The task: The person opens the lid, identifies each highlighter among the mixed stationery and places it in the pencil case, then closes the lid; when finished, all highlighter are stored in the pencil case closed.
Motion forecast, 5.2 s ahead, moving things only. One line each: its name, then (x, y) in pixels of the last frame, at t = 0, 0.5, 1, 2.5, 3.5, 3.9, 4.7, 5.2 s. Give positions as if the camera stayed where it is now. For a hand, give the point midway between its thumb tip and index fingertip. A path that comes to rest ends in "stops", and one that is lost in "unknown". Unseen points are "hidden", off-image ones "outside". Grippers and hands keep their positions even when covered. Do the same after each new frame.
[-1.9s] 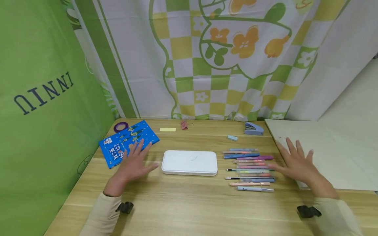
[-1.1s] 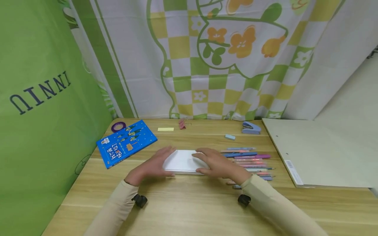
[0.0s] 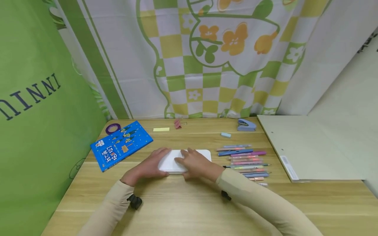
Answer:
blue highlighter: (237, 146) (237, 146) (237, 146) (237, 146) (237, 146) (237, 146) (229, 141) (189, 158)
right hand: (182, 166) (183, 165) (187, 162) (201, 127) (235, 139) (242, 143) (236, 140) (198, 155)

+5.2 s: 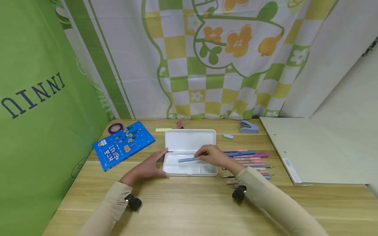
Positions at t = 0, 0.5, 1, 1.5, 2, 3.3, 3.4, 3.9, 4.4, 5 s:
orange highlighter: (234, 151) (234, 151) (234, 151) (234, 151) (233, 150) (192, 160) stops
right hand: (200, 156) (199, 161) (218, 148) (236, 147) (236, 148) (197, 158) (197, 159) (198, 158) (227, 151) (246, 156)

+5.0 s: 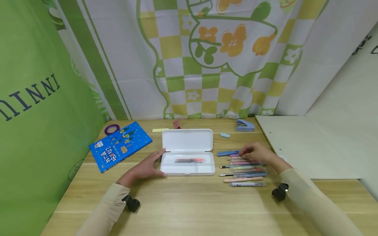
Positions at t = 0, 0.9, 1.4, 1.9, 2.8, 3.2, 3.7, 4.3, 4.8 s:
orange highlighter: (242, 158) (242, 158) (236, 152) (204, 152) (192, 157) stops
right hand: (243, 155) (240, 156) (235, 151) (206, 151) (192, 154) (206, 149) (241, 153) (245, 157) (243, 156)

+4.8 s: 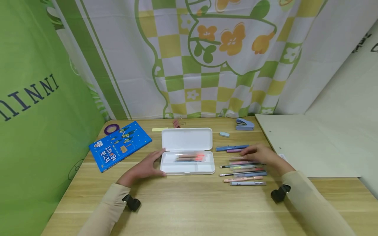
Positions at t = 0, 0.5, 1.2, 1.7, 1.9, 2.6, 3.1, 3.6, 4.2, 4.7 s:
coral highlighter: (242, 159) (216, 156) (179, 166) (179, 171) stops
pink highlighter: (245, 163) (245, 163) (245, 163) (245, 163) (245, 163) (245, 163) (245, 163) (243, 161) (206, 158) (180, 164)
right hand: (243, 155) (218, 154) (180, 164) (180, 167) (189, 161) (240, 156) (244, 159) (243, 159) (208, 157) (179, 163)

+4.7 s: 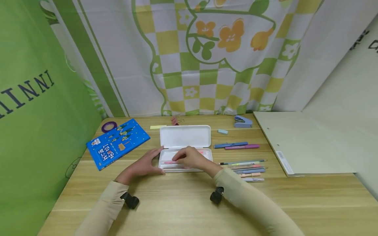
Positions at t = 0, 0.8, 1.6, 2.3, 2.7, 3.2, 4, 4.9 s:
yellow highlighter: (243, 164) (243, 164) (243, 164) (243, 164) (244, 164) (240, 162) (194, 151) (186, 157)
right hand: (177, 161) (182, 159) (230, 157) (241, 161) (241, 162) (237, 159) (195, 149) (196, 147)

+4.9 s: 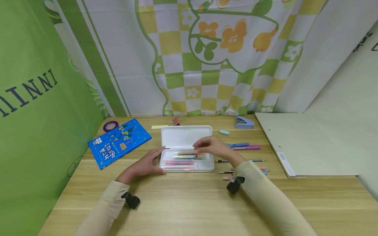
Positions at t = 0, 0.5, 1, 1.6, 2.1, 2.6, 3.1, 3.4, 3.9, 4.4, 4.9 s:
light orange highlighter: (247, 168) (247, 168) (247, 168) (246, 166) (213, 152) (191, 152) stops
right hand: (198, 148) (232, 153) (246, 163) (246, 164) (218, 151) (191, 150) (198, 147) (213, 147) (237, 163) (247, 171) (246, 171)

